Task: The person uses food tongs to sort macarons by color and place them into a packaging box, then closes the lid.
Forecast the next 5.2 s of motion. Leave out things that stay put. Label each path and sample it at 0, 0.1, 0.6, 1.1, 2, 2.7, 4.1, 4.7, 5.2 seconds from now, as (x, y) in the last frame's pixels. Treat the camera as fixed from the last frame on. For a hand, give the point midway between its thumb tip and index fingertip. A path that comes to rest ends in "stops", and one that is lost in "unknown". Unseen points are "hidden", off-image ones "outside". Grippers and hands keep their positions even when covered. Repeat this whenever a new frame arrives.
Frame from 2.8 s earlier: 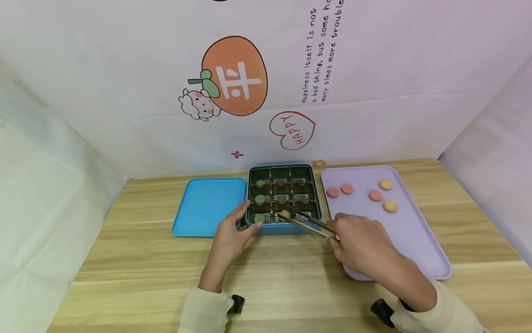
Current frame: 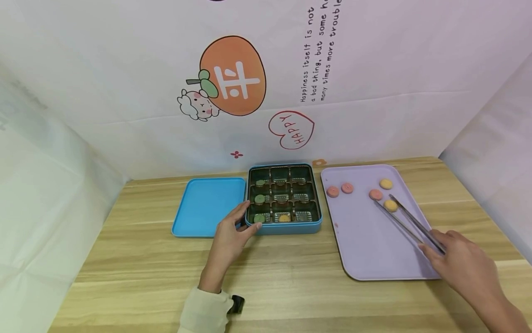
metal food tongs: (411, 226) (411, 226) (414, 226) (402, 218) (337, 209) (310, 208) (305, 206) (307, 203) (331, 197)
yellow macaron: (391, 205) (391, 205) (392, 202) (376, 193) (311, 190) (286, 191) (282, 199) stops
right hand: (432, 239) (433, 239) (435, 239) (422, 236) (355, 223) (329, 217) (326, 217) (330, 215) (351, 214)

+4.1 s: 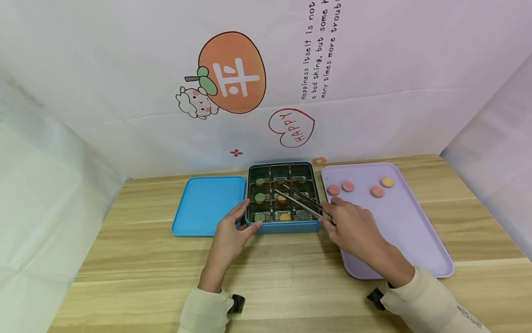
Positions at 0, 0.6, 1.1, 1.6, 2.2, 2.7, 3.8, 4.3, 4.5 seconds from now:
metal food tongs: (305, 204) (307, 202) (331, 196) (367, 193) (397, 194) (405, 196) (405, 196) (398, 194) (388, 191)
yellow macaron: (387, 181) (387, 181) (387, 181) (387, 181) (387, 181) (387, 181) (387, 179) (379, 175) (369, 174)
right hand: (327, 216) (330, 214) (352, 213) (386, 212) (415, 208) (423, 207) (424, 210) (415, 208) (406, 210)

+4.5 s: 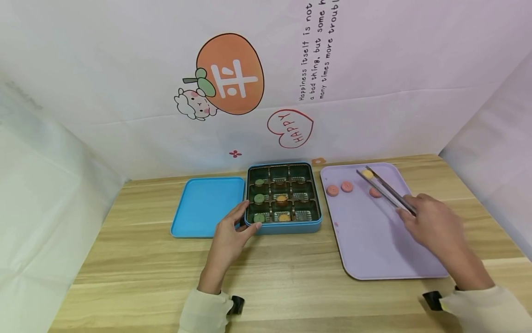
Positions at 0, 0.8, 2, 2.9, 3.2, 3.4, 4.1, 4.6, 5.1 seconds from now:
metal food tongs: (387, 191) (336, 185) (297, 185) (300, 186) (312, 187) (322, 188) (350, 198) (354, 206) (355, 206)
yellow macaron: (367, 174) (316, 168) (278, 183) stops
right hand: (405, 210) (354, 198) (317, 194) (321, 196) (333, 196) (343, 199) (370, 215) (374, 223) (374, 222)

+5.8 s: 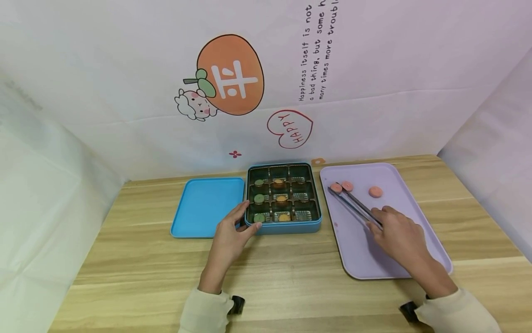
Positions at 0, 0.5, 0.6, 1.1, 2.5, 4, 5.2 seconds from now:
metal food tongs: (357, 206) (357, 205) (358, 205) (352, 211) (337, 227) (363, 210) (396, 208)
pink macaron: (336, 188) (335, 185) (335, 184) (323, 186) (306, 206) (303, 216) (303, 216)
right hand: (375, 222) (377, 221) (377, 220) (370, 226) (359, 240) (384, 226) (416, 222)

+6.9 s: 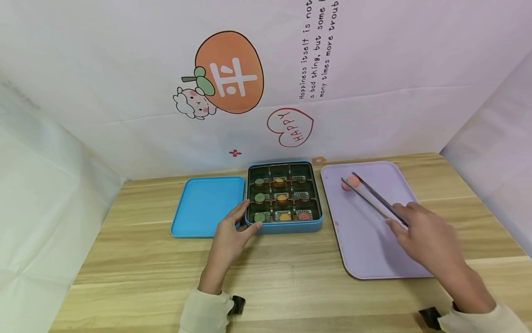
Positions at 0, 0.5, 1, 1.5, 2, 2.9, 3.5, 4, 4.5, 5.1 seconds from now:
metal food tongs: (376, 201) (346, 198) (327, 203) (327, 204) (327, 204) (345, 200) (362, 198) stops
pink macaron: (352, 181) (322, 179) (305, 186) (303, 197) stops
right hand: (395, 217) (364, 215) (347, 217) (348, 216) (347, 217) (364, 216) (381, 215) stops

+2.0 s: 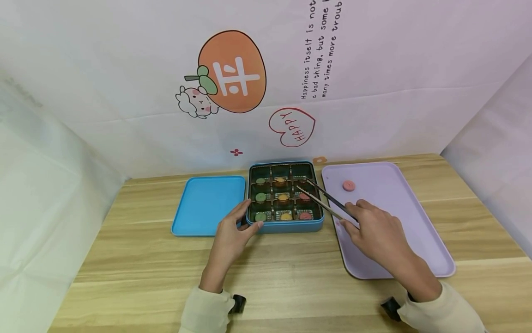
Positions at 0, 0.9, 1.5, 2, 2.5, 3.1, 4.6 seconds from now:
metal food tongs: (328, 203) (346, 200) (363, 198) (365, 198) (365, 200) (366, 200) (331, 182)
pink macaron: (348, 185) (348, 185) (348, 185) (348, 185) (348, 185) (348, 185) (313, 167)
right hand: (349, 217) (365, 217) (382, 215) (384, 213) (384, 213) (385, 216) (351, 196)

